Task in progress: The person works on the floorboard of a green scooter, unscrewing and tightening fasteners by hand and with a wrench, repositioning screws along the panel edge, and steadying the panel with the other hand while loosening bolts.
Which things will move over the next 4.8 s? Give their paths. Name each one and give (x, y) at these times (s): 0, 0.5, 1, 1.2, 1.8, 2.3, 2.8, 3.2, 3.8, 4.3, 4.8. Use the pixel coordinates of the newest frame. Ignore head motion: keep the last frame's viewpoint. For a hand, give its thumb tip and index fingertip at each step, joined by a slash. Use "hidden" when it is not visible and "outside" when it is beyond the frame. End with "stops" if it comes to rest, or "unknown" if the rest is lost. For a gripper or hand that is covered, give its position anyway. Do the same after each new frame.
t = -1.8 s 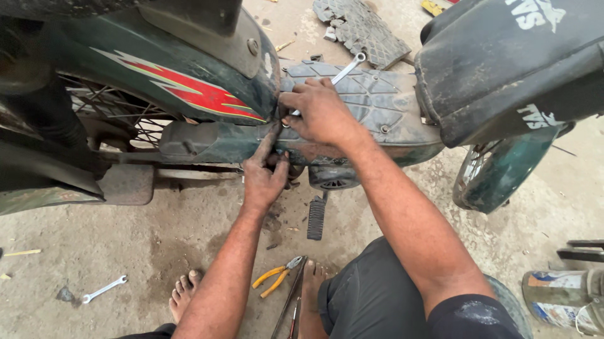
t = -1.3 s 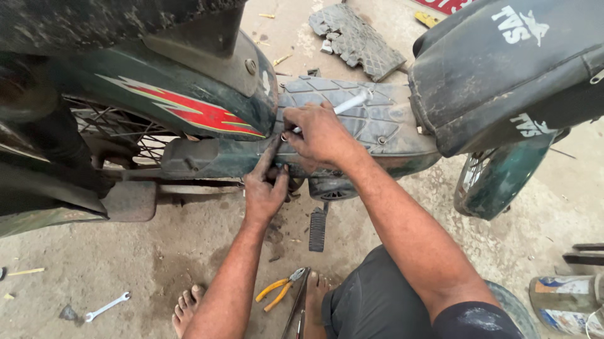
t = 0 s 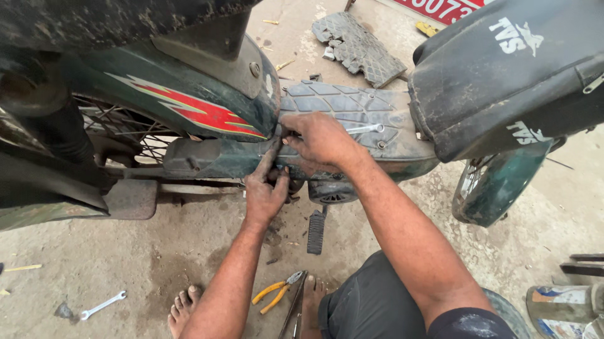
silver ring wrench: (335, 133) (325, 112) (331, 162) (337, 148) (328, 115) (339, 151) (337, 147) (334, 123) (331, 116) (333, 160) (329, 112)
right hand: (287, 142)/(288, 129) (287, 140)/(285, 120) (294, 146)/(295, 135) (294, 138)/(301, 128) (289, 137)/(290, 119) (292, 134)/(304, 126) (292, 138)/(294, 127) stops

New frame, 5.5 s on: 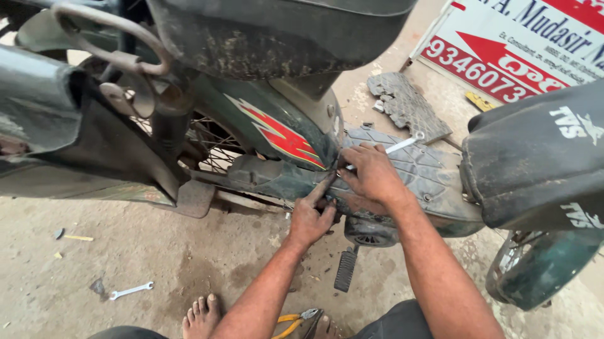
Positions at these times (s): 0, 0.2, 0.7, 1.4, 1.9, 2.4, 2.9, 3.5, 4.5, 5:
silver ring wrench: (379, 153) (380, 157) (388, 194) (392, 178) (386, 161) (387, 168) (390, 176) (373, 210) (385, 184) (388, 192)
right hand: (343, 175)/(346, 164) (343, 176)/(346, 164) (344, 173)/(354, 169) (345, 166)/(355, 163) (344, 174)/(349, 163) (352, 184)/(346, 173) (348, 182)/(348, 172) (342, 187)/(343, 178) (345, 182)/(347, 173) (345, 182)/(347, 173)

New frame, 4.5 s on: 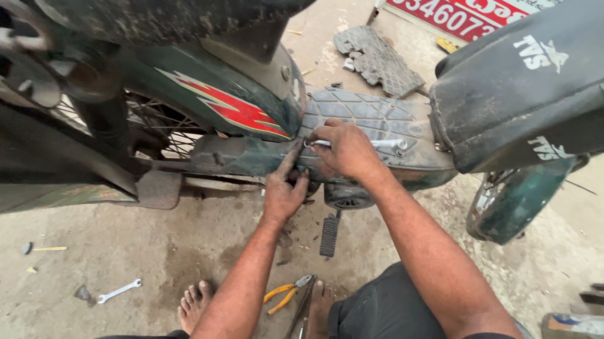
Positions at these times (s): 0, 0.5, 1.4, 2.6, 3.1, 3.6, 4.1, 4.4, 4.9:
silver ring wrench: (356, 143) (359, 152) (357, 140) (350, 167) (356, 138) (352, 123) (360, 136) (355, 123) (359, 151)

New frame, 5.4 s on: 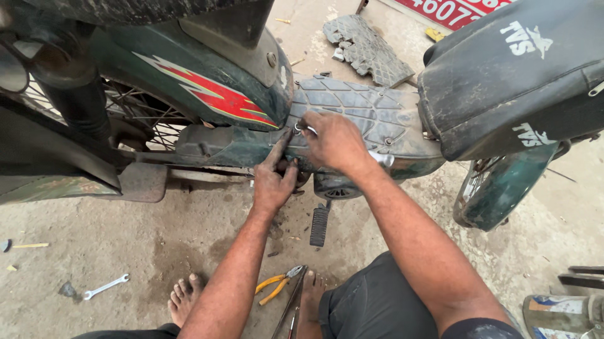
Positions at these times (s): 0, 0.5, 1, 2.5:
silver ring wrench: (343, 144) (347, 143) (344, 147) (318, 143)
left hand: (292, 164)/(286, 132) (291, 167)/(286, 131) (290, 171)/(287, 130) (283, 175)/(272, 136)
right hand: (303, 135)/(305, 127) (305, 133)/(305, 124) (304, 134)/(306, 125) (275, 132)/(286, 115)

